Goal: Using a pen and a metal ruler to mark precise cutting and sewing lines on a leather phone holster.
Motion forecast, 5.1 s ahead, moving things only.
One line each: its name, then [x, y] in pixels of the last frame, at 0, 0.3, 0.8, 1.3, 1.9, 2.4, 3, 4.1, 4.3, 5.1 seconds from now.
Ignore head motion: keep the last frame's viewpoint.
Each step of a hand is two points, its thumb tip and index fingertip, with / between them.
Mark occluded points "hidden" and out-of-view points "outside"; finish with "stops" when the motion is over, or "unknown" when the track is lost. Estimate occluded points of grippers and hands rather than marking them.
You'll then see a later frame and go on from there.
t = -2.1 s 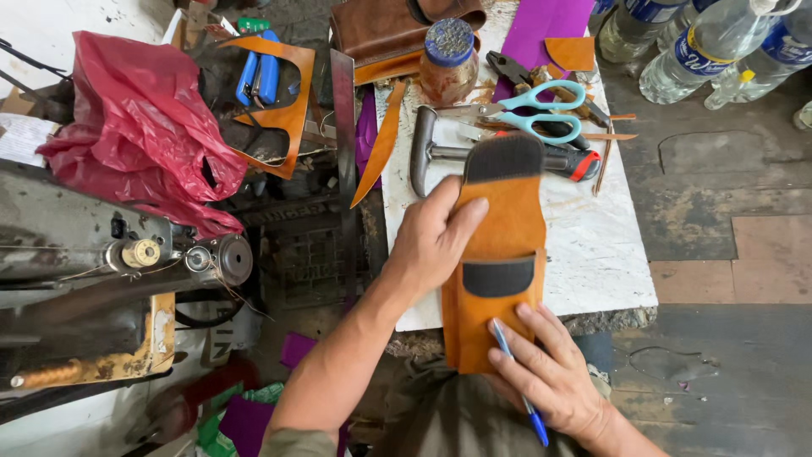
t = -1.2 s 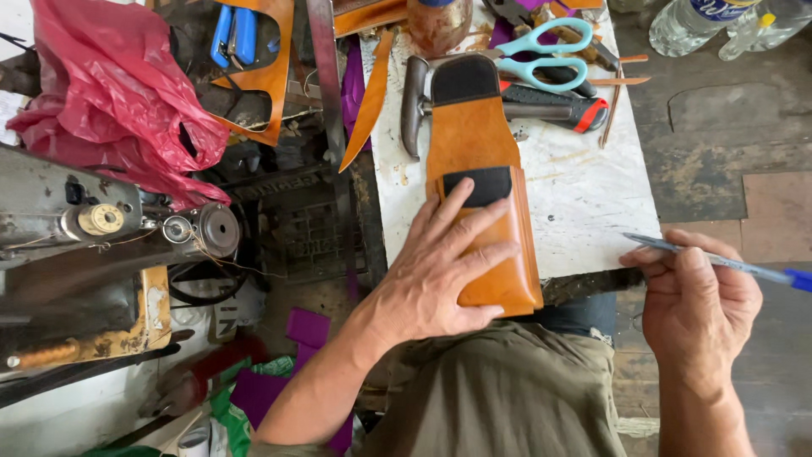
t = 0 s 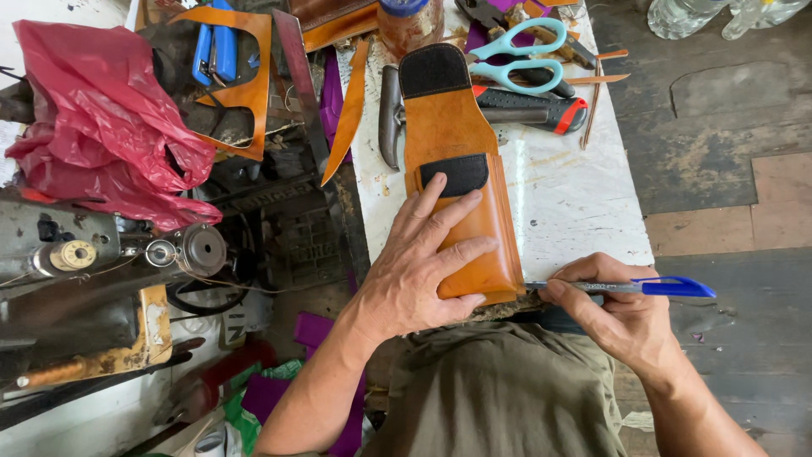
tan leather phone holster: [458, 175] [459, 175] [458, 174] [458, 176] [459, 174] [459, 174] [459, 174] [459, 174] [459, 174] [518, 202]
blue ballpoint pen: [622, 287] [620, 287] [618, 289] [619, 288] [647, 254] [647, 250] [650, 254] [729, 265] [637, 301] [666, 301]
left hand: [478, 300]/[492, 251] [478, 298]/[491, 249] [478, 300]/[492, 251] [477, 301]/[492, 251] [347, 267]/[353, 249] [369, 285]/[379, 279] [425, 318]/[412, 295] [441, 309]/[438, 276] [421, 294]/[432, 264] [525, 312]/[583, 277]
right hand: [554, 294]/[557, 298] [553, 294]/[556, 296] [551, 295]/[555, 296] [552, 290]/[554, 296] [629, 257]/[625, 260] [638, 255]/[637, 256] [625, 255]/[624, 260] [688, 268]/[668, 275] [597, 315]/[585, 321] [606, 300]/[616, 303]

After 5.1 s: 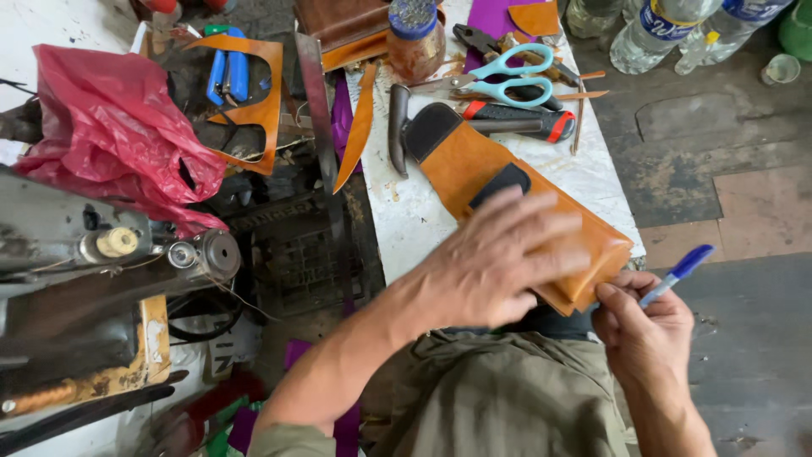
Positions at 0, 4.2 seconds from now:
tan leather phone holster: [518, 206] [473, 144]
long metal ruler: [326, 159] [464, 284]
left hand: [531, 306]/[584, 266] [432, 319]/[435, 275]

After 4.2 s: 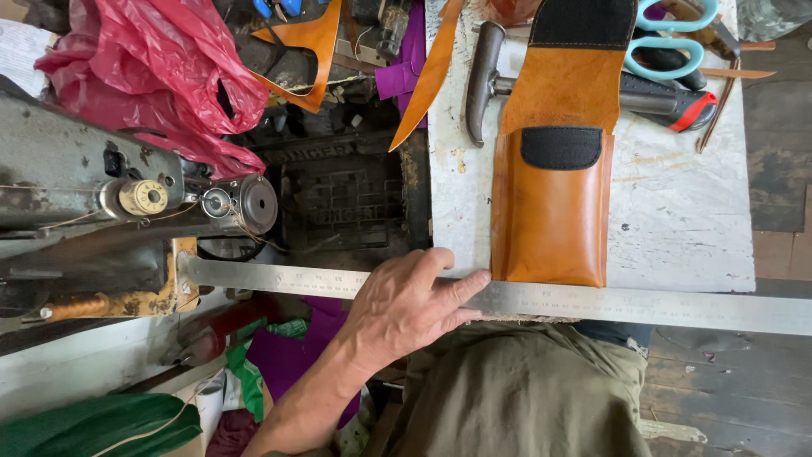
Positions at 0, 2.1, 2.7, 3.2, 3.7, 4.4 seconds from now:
blue ballpoint pen: hidden hidden hidden [754, 309] [735, 305] [732, 304]
long metal ruler: [533, 300] [518, 274] [524, 267] [523, 268] stops
left hand: [478, 319]/[493, 274] [494, 290]/[484, 259] [499, 283]/[488, 253] [505, 293]/[493, 255] stops

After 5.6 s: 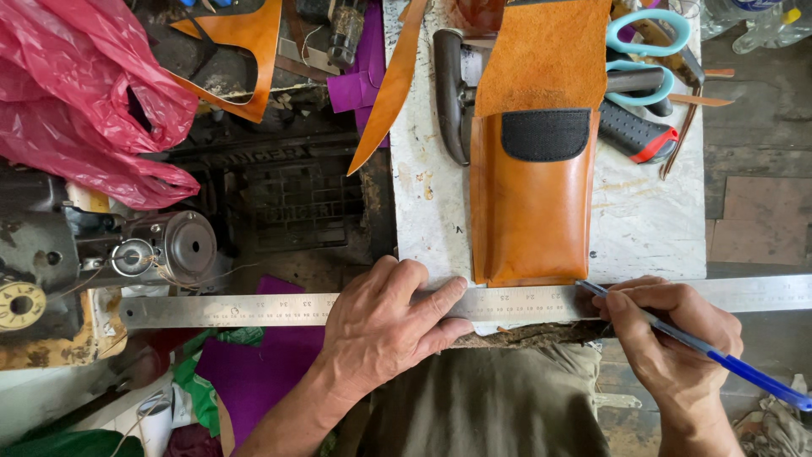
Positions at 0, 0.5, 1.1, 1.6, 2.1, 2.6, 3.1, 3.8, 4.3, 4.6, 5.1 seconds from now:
blue ballpoint pen: [694, 344] [693, 343] [659, 375] [594, 342] [592, 340] [589, 338] [702, 339] [723, 324] [724, 315] [732, 322] [702, 340]
right hand: [615, 300]/[625, 319] [615, 300]/[626, 316] [575, 339]/[592, 343] [526, 316]/[538, 317] [522, 316]/[533, 316] [522, 316]/[533, 312] [678, 308]/[669, 316] [707, 289]/[675, 265] [700, 273]/[664, 258] [679, 294]/[694, 279] [617, 308]/[623, 302]

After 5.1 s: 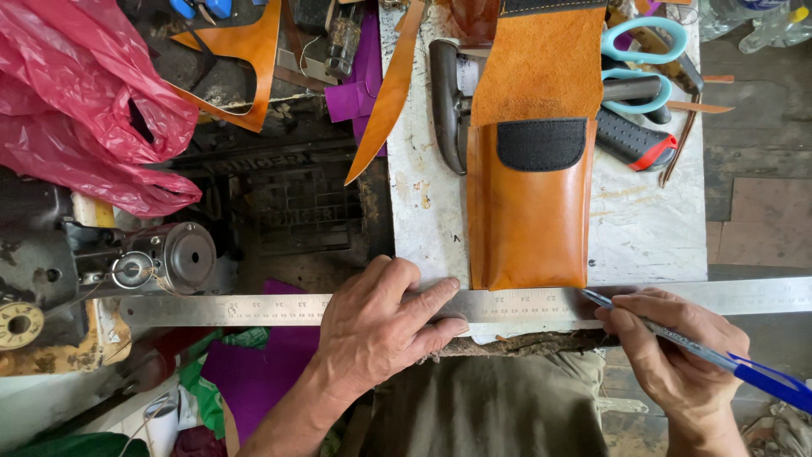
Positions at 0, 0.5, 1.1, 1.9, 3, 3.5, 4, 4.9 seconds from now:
blue ballpoint pen: [700, 350] [696, 353] [679, 362] [676, 359] [690, 355] [672, 362] [602, 354] [575, 339]
long metal ruler: [485, 306] [481, 306] [480, 307] [476, 309] [480, 307] [478, 307] [468, 306] [464, 307]
left hand: [466, 325]/[453, 288] [465, 326]/[452, 288] [465, 323]/[448, 293] [462, 331]/[446, 292] [467, 324]/[484, 322] [480, 329]/[490, 318] [478, 325]/[483, 318] [474, 326]/[479, 317]
right hand: [615, 317]/[622, 311] [607, 316]/[613, 309] [599, 315]/[607, 311] [599, 312]/[606, 307] [610, 310]/[612, 306] [596, 314]/[598, 315] [537, 316]/[538, 313] [506, 323]/[506, 306]

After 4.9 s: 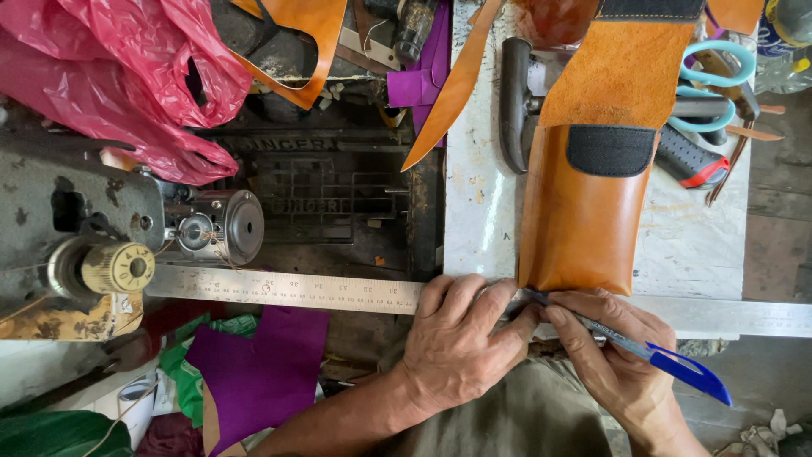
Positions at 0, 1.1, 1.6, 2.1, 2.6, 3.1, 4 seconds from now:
blue ballpoint pen: [628, 345] [716, 359] [742, 366] [743, 363] [748, 357] [739, 355] [732, 396]
left hand: [532, 324]/[535, 315] [526, 326]/[540, 317] [524, 329]/[544, 317] [521, 326]/[544, 319] [524, 327]/[543, 317] [525, 326]/[544, 316] [548, 334]/[540, 321]
right hand: [554, 325]/[554, 308] [634, 322]/[635, 315] [659, 322]/[659, 321] [662, 322]/[664, 317] [670, 321]/[668, 317] [656, 319]/[655, 316] [671, 354]/[654, 349]

